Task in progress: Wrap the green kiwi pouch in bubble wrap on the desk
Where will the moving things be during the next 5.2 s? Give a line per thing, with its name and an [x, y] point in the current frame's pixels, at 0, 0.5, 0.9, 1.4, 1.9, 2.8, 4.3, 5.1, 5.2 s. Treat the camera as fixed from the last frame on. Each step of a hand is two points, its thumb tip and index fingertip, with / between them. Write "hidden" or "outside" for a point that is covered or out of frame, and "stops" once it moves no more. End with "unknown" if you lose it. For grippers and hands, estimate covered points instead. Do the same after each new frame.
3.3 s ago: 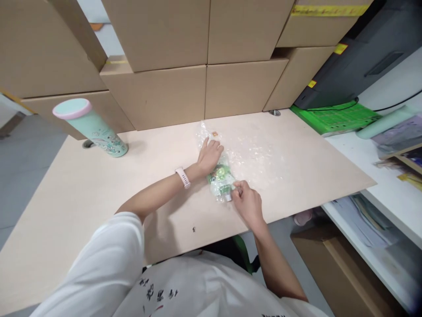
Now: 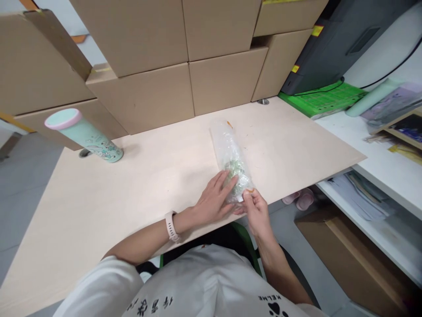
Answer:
green kiwi pouch: [236, 178] [237, 172] [230, 192] [218, 205] [199, 217] [194, 177] [190, 184] [176, 194] [162, 199]
clear bubble wrap sheet: [231, 162] [232, 159] [227, 172] [212, 180] [199, 211] [194, 179] [202, 160] [187, 173] [186, 179]
left hand: [236, 205]/[239, 177] [240, 196]/[245, 176] [232, 222]/[235, 193] [216, 224]/[223, 196] [163, 170]/[200, 185] [193, 182]/[188, 161] [178, 170]/[178, 162] [162, 166]/[166, 162] [136, 156]/[140, 153]
right hand: [244, 190]/[242, 196] [254, 188]/[257, 174] [238, 185]/[243, 175] [219, 196]/[221, 187] [205, 217]/[207, 196] [190, 181]/[185, 162] [219, 129]/[221, 117] [189, 199]/[178, 185] [175, 220]/[164, 216]

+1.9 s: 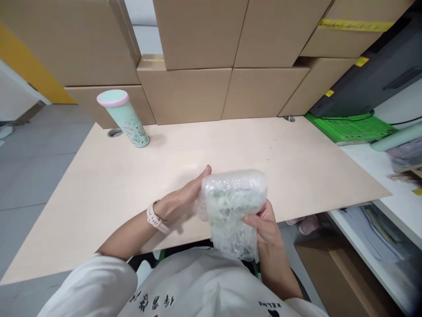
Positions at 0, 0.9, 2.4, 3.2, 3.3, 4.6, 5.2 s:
green kiwi pouch: [234, 216] [221, 177] [213, 183] [209, 189] [195, 191] [195, 189] [190, 188]
clear bubble wrap sheet: [234, 210] [221, 178] [230, 162] [222, 171] [222, 176] [241, 172] [238, 172]
left hand: [209, 163]/[234, 185] [218, 181]/[218, 159] [206, 166]/[204, 158] [197, 159]/[199, 156] [179, 144]/[182, 142] [185, 168]/[187, 165] [174, 172]/[178, 164]
right hand: [242, 217]/[238, 197] [216, 180]/[214, 160] [266, 135]/[268, 124] [223, 196]/[213, 181] [207, 214]/[195, 208] [198, 213]/[195, 194] [202, 208]/[186, 216]

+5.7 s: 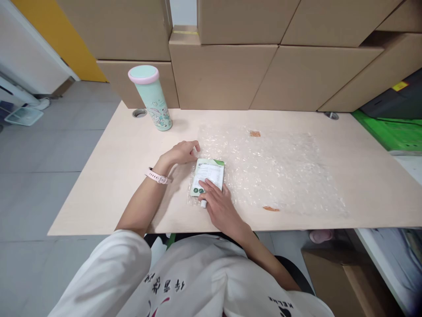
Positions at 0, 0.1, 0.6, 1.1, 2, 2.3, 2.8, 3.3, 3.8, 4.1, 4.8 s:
green kiwi pouch: [208, 178] [208, 178] [209, 179] [247, 183] [247, 174] [251, 176] [250, 179] [248, 181] [245, 183] [245, 182] [244, 186]
clear bubble wrap sheet: [264, 170] [264, 170] [270, 171] [291, 168] [289, 162] [291, 164] [287, 165] [289, 166] [285, 168] [285, 166] [280, 165]
left hand: [194, 160]/[199, 153] [194, 157]/[198, 153] [204, 171]/[200, 147] [247, 201]/[236, 161] [255, 206]/[263, 206] [260, 202]/[270, 197] [242, 193]/[247, 181] [238, 193]/[244, 181] [253, 173]/[261, 169] [257, 173]/[254, 168] [267, 168]/[264, 170]
right hand: [211, 202]/[197, 201] [212, 204]/[199, 202] [200, 217]/[202, 206] [246, 201]/[243, 193] [263, 179]/[263, 184] [266, 179]/[269, 185] [266, 179]/[261, 185] [259, 179]/[258, 182] [254, 184]/[263, 180] [256, 183]/[263, 181] [256, 183]/[255, 189]

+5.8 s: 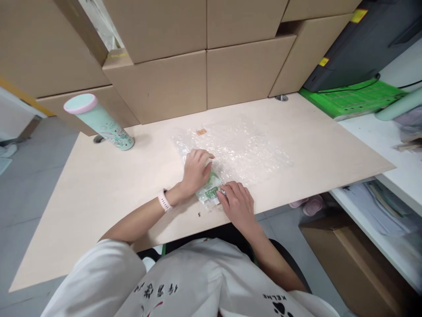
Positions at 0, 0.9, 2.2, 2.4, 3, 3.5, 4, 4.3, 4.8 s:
green kiwi pouch: [210, 185] [221, 170] [224, 167] [220, 173] [243, 177] [240, 171] [237, 165] stops
clear bubble wrap sheet: [231, 157] [239, 159] [244, 161] [239, 163] [244, 160] [236, 153] [232, 150] [231, 148] [235, 149]
left hand: [210, 163]/[213, 161] [229, 200]/[240, 188] [218, 188]/[211, 169] [216, 198]/[212, 177] [251, 197]/[246, 199] [251, 188]/[249, 191] [248, 179]/[249, 182] [249, 174]/[249, 175] [239, 189]/[249, 183]
right hand: [219, 191]/[220, 191] [231, 196]/[229, 205] [230, 195]/[228, 185] [224, 202]/[219, 193] [241, 208]/[237, 211] [258, 196]/[256, 195] [258, 186]/[254, 180] [257, 185]/[255, 176] [257, 183]/[253, 177]

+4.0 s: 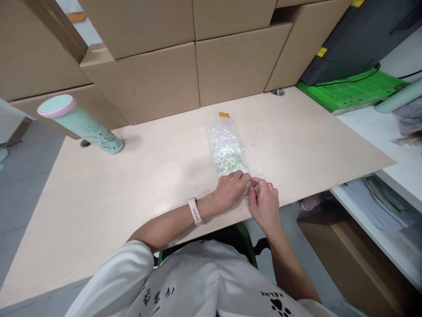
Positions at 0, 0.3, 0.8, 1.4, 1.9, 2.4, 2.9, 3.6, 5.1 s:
green kiwi pouch: [231, 166] [230, 163] [232, 165] [229, 170] [222, 178] [226, 181] [214, 172] [218, 172] [201, 172]
clear bubble wrap sheet: [226, 151] [225, 149] [228, 150] [224, 155] [215, 153] [223, 177] [215, 173] [218, 172] [214, 141]
left hand: [243, 181]/[243, 184] [243, 175]/[244, 176] [233, 192]/[243, 185] [232, 202]/[245, 190] [223, 181]/[227, 159] [191, 160]/[221, 155] [208, 170]/[201, 149] [215, 178]/[214, 157] [208, 177]/[212, 171]
right hand: [253, 188]/[249, 182] [252, 187]/[249, 177] [251, 186]/[247, 179] [240, 177]/[254, 166] [230, 187]/[237, 184] [232, 188]/[241, 177] [218, 176]/[217, 156] [224, 170]/[222, 157] [237, 161]/[232, 161]

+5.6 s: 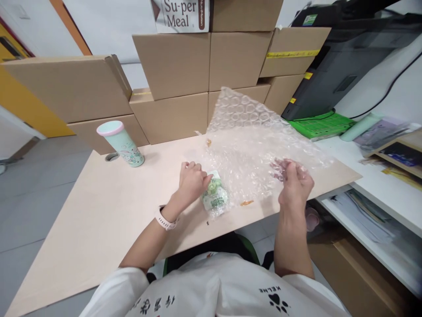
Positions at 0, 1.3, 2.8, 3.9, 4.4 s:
green kiwi pouch: [214, 193] [192, 196] [189, 195] [212, 197] [218, 190]
clear bubble wrap sheet: [254, 154] [235, 175] [234, 176] [245, 179] [239, 181]
left hand: [212, 174]/[205, 183] [178, 182]/[182, 175] [186, 194]/[184, 181] [221, 187]/[225, 179] [219, 209]/[212, 191]
right hand: [294, 161]/[287, 161] [201, 216]/[196, 199] [195, 212]/[194, 197] [224, 209]/[219, 208] [221, 205]/[213, 198]

